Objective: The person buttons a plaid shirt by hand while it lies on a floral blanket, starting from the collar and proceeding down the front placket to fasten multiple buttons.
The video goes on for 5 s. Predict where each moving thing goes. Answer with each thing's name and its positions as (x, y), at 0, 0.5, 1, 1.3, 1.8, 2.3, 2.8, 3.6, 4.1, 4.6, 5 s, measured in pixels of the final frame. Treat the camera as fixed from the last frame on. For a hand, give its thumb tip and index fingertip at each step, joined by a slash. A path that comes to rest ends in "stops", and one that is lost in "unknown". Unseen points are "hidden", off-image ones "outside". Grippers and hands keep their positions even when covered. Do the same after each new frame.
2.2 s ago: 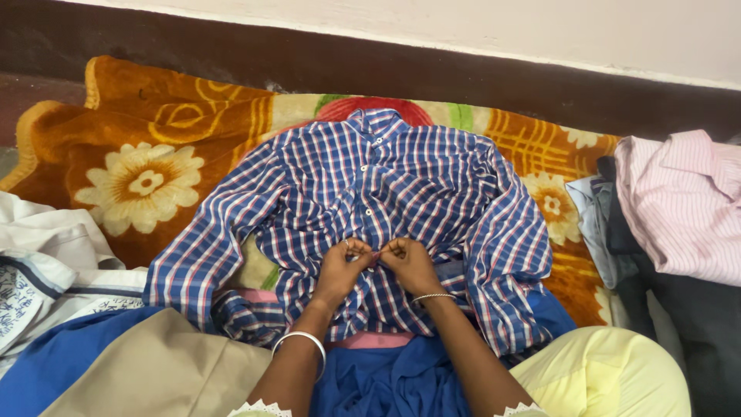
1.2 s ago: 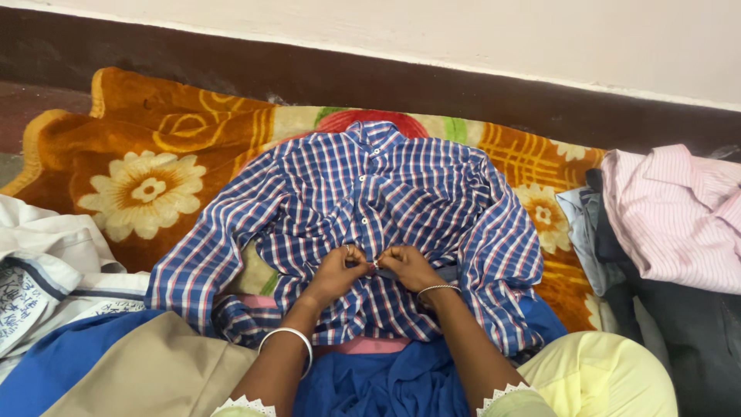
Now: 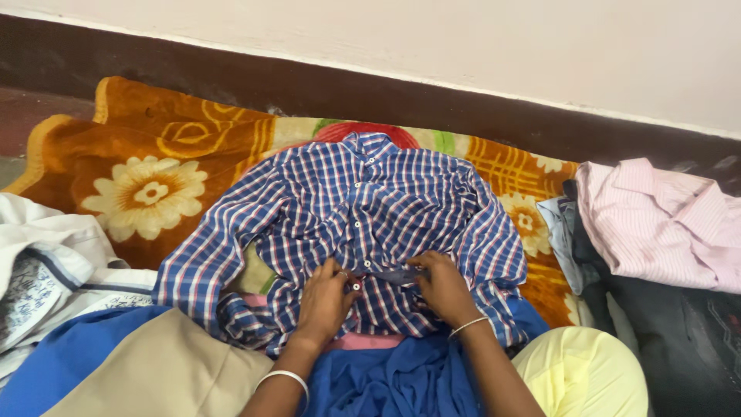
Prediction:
left hand: (358, 296)/(355, 285) (371, 293)/(367, 284) (372, 288)/(367, 286) (371, 288)/(366, 287) (371, 286)/(369, 286) (370, 287)/(370, 287) (372, 287)/(370, 288) (373, 286)/(371, 286) (368, 285)/(367, 285) (366, 280)/(369, 281) (367, 271)/(372, 282)
right hand: (422, 280)/(411, 265) (388, 275)/(391, 273) (386, 280)/(394, 273) (381, 282)/(380, 276) (380, 286)/(377, 278) (380, 285)/(378, 279) (380, 288)/(377, 282) (381, 282)/(379, 278) (381, 283)/(377, 279) (384, 279)/(377, 278) (377, 285)/(380, 274)

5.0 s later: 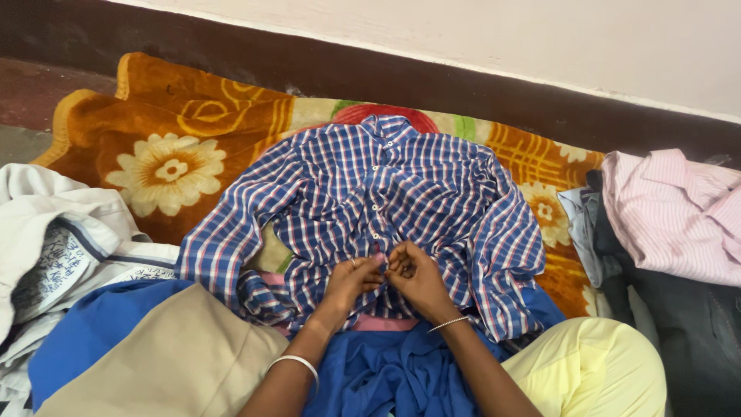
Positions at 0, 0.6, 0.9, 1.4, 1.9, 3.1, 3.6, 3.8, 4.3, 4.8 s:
blue plaid shirt: (375, 220) (376, 219) (376, 219) (374, 220) (374, 222) (373, 238) (375, 264) (380, 257) (382, 264) (382, 265)
left hand: (378, 260)/(382, 270) (376, 264)/(377, 266) (379, 264)/(378, 267) (366, 271)/(360, 224) (358, 312)/(346, 232) (349, 270)/(339, 231) (338, 238)/(328, 218) (349, 248)/(339, 190) (352, 250)/(345, 184) (348, 249)/(344, 185)
right hand: (388, 274)/(391, 262) (387, 267)/(386, 260) (393, 266)/(388, 258) (379, 277)/(395, 224) (411, 302)/(406, 261) (430, 285)/(405, 255) (418, 255)/(420, 254) (400, 267)/(410, 233) (429, 211)/(437, 176) (423, 228)/(445, 191)

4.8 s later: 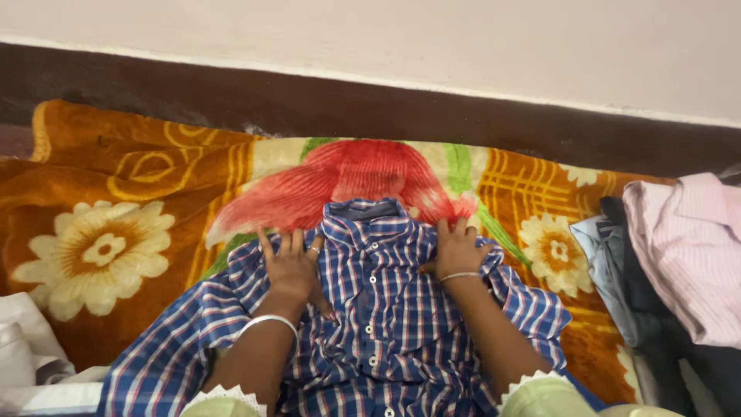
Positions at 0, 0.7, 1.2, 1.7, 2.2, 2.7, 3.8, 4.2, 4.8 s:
blue plaid shirt: (372, 331) (378, 383) hidden hidden hidden hidden (387, 373) (383, 385) outside
left hand: (327, 320)/(318, 234) (291, 344)/(288, 315) unknown
right hand: (419, 275)/(441, 226) (482, 345)/(490, 331) unknown

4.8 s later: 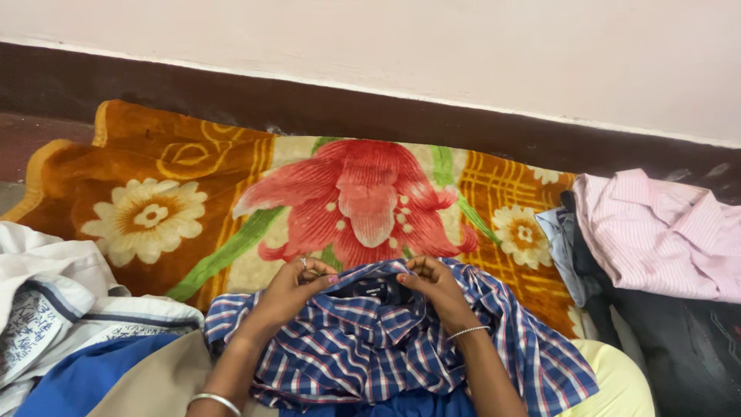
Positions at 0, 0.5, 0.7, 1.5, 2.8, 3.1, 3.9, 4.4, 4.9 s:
left hand: (334, 280)/(337, 277) (323, 269)/(327, 266) (327, 273)/(337, 265) (333, 275)/(340, 274) (342, 283)/(350, 282) (338, 275)/(344, 277) (340, 272)/(338, 280) (341, 281)/(340, 279) (344, 277)/(344, 290)
right hand: (403, 279)/(405, 271) (409, 284)/(408, 283) (416, 279)/(419, 273) (425, 271)/(423, 258) (415, 275)/(410, 265) (402, 282)/(402, 282) (405, 279)/(402, 275) (405, 277)/(401, 275) (408, 272)/(404, 272)

